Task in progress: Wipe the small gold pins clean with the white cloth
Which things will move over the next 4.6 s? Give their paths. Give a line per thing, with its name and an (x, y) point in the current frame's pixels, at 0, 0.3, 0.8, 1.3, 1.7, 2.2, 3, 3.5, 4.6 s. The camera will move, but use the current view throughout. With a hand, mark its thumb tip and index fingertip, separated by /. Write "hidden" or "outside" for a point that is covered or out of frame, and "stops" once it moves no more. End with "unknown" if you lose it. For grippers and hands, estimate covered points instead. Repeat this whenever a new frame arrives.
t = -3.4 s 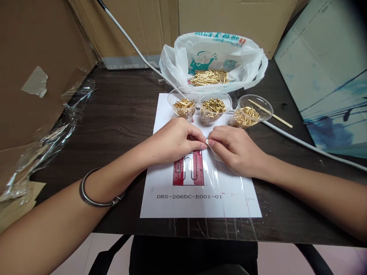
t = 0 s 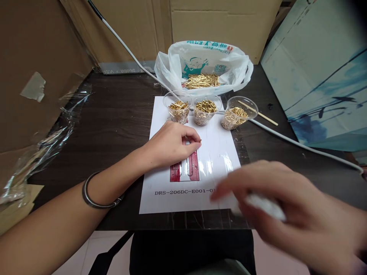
white cloth: (264, 206) (235, 160) stops
small gold pin tip: hidden hidden hidden (238, 100) (195, 138) (201, 134) hidden hidden (204, 142)
right hand: (240, 195)/(223, 186) (231, 168)/(224, 153) (234, 114)/(236, 107) (245, 98)/(245, 98) (201, 138)/(199, 140) (205, 133)/(204, 137) (205, 144)/(206, 142) (211, 149)/(211, 146) (207, 142)/(206, 145)

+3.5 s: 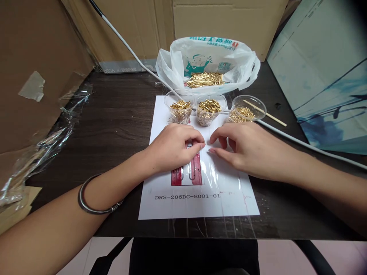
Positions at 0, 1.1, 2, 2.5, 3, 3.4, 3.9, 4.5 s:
white cloth: (243, 166) (243, 166) (243, 166) (243, 166) (243, 166) (243, 166) (243, 166) (221, 140)
right hand: (215, 151)/(215, 148) (211, 144)/(209, 147) (214, 144)/(211, 147) (215, 143)/(209, 146) (228, 150)/(236, 152) (213, 143)/(214, 135) (218, 149)/(234, 141) (217, 140)/(216, 142)

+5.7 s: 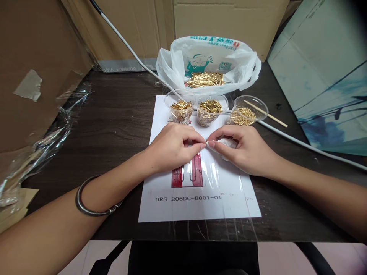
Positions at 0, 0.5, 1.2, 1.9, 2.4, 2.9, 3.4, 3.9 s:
right hand: (212, 144)/(209, 145) (213, 146)/(210, 147) (211, 143)/(209, 145) (212, 143)/(210, 145) (214, 145)/(211, 147) (215, 145)/(211, 147) (216, 147)/(214, 150) (216, 146)/(211, 149)

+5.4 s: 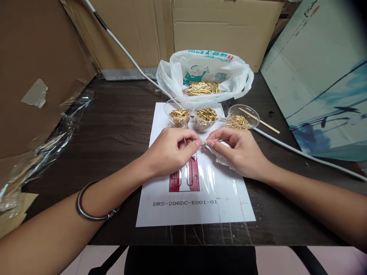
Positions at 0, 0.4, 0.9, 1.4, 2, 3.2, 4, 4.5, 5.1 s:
white cloth: (221, 153) (223, 152) (221, 155) (226, 149) (254, 86) (180, 101) (204, 118) (225, 132) (217, 103)
small gold pin: (203, 144) (203, 143) (205, 143) (206, 141) (216, 89) hidden hidden hidden hidden
small gold pin: hidden hidden hidden hidden hidden hidden (174, 104) (201, 134) hidden
left hand: (201, 143)/(201, 148) (200, 144)/(201, 150) (202, 144)/(202, 151) (201, 143)/(203, 146) (203, 136)/(205, 152) (205, 151)/(187, 162) (205, 151)/(188, 163) (201, 142)/(204, 135) (199, 140)/(201, 142)
right hand: (208, 142)/(207, 145) (210, 143)/(209, 142) (211, 143)/(212, 143) (212, 144)/(209, 142) (224, 88)/(220, 91) (180, 109)/(176, 114) (179, 102)/(177, 108) (210, 135)/(202, 137) (213, 112)/(207, 113)

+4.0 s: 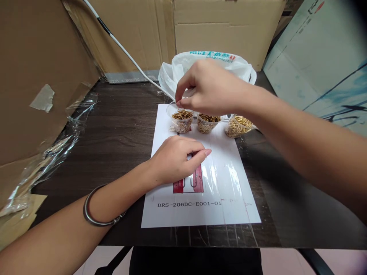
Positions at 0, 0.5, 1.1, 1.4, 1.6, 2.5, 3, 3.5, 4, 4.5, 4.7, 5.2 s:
white cloth: (207, 119) (229, 134) (219, 104) (215, 105) (215, 104) (228, 149) (227, 149) (226, 147) (226, 147) (226, 147) (226, 147) (225, 143)
small gold pin: (177, 106) (204, 136) hidden hidden hidden (205, 148) (203, 148) hidden hidden hidden hidden hidden
left hand: (208, 152)/(192, 165) (204, 144)/(207, 136) (202, 142)/(204, 144) (202, 145)/(200, 150) (202, 144)/(198, 153) (203, 146)/(206, 148) (204, 148)/(202, 155) (205, 143)/(202, 150) (205, 146)/(200, 151) (206, 146)/(202, 154) (205, 145)/(202, 151) (206, 143)/(208, 147)
right hand: (182, 104)/(180, 110) (214, 137)/(205, 138) (216, 113)/(210, 114) (209, 116)/(209, 117) (208, 113)/(209, 115) (211, 143)/(210, 147) (208, 142)/(209, 144) stops

